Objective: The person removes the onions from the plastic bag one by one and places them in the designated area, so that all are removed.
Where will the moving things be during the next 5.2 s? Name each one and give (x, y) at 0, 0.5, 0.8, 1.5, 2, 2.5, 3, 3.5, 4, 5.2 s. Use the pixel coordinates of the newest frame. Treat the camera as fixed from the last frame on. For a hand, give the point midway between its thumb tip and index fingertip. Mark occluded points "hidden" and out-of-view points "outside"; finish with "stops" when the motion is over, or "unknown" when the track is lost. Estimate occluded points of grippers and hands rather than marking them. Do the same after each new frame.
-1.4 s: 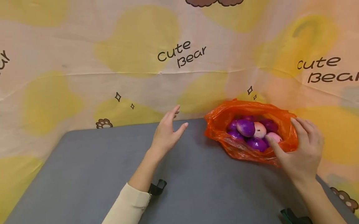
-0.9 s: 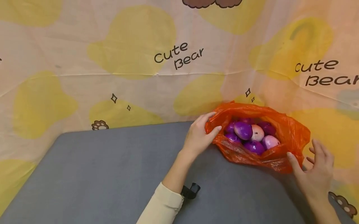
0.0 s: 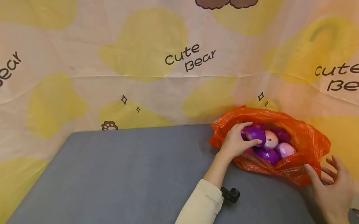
purple onion: (256, 136) (258, 137) (259, 138) (259, 140) (259, 140) (256, 137) (247, 130) (219, 120) (175, 116) (136, 130)
left hand: (254, 132) (259, 139) (260, 140) (259, 141) (260, 139) (257, 135) (247, 127) (219, 120) (174, 117) (133, 128)
right hand: (319, 160) (317, 158) (313, 154) (309, 157) stops

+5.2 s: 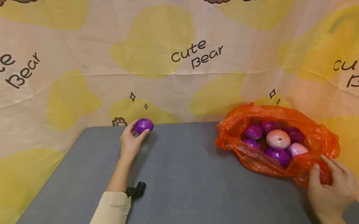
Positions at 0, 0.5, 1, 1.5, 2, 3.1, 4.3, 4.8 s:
purple onion: (144, 127) (143, 134) (144, 134) stops
left hand: (141, 125) (139, 131) (140, 133) (140, 133) (140, 132) (184, 128) (253, 142) (250, 140)

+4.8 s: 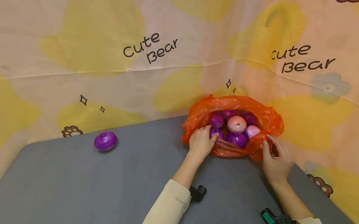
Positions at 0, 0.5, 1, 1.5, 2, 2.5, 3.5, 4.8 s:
purple onion: (217, 133) (217, 134) (219, 135) (221, 130) (215, 122) (171, 107) (130, 119) (133, 133)
left hand: (213, 130) (217, 135) (218, 134) (220, 129) (214, 121) (172, 105) (129, 117) (130, 132)

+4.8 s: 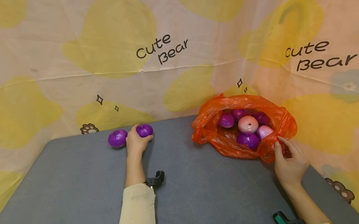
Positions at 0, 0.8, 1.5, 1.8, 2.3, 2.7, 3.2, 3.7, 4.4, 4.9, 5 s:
purple onion: (248, 140) (248, 140) (248, 140) (248, 140) (248, 140) (248, 140) (252, 141) (252, 143) (251, 143) (250, 133) (247, 132)
left hand: (142, 130) (143, 122) (198, 111) (219, 115) (245, 127) (256, 136) (255, 142) (253, 145) (253, 145) (252, 135) (250, 135)

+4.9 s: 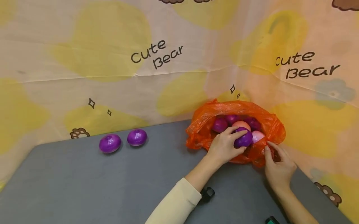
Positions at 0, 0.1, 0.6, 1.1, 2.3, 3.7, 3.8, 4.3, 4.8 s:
purple onion: (243, 138) (240, 137) (218, 131) (177, 121) (162, 132) (159, 136) stops
left hand: (244, 140) (242, 139) (220, 135) (180, 124) (164, 133) (162, 136) (163, 135) (167, 130) (200, 120)

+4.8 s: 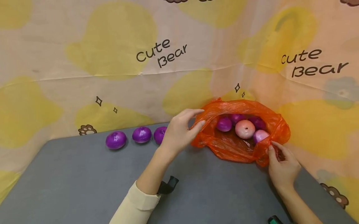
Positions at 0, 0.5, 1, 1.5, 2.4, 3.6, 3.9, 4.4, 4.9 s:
purple and white onion: (261, 136) (261, 136) (261, 136) (262, 139) (262, 138) (258, 137) (252, 135) (247, 133) (232, 133)
left hand: (203, 118) (246, 136) (262, 137) (265, 143) (264, 140) (255, 138) (250, 137) (246, 135) (231, 134)
right hand: (270, 144) (270, 143) (271, 144) (269, 144) (278, 146) (276, 145) stops

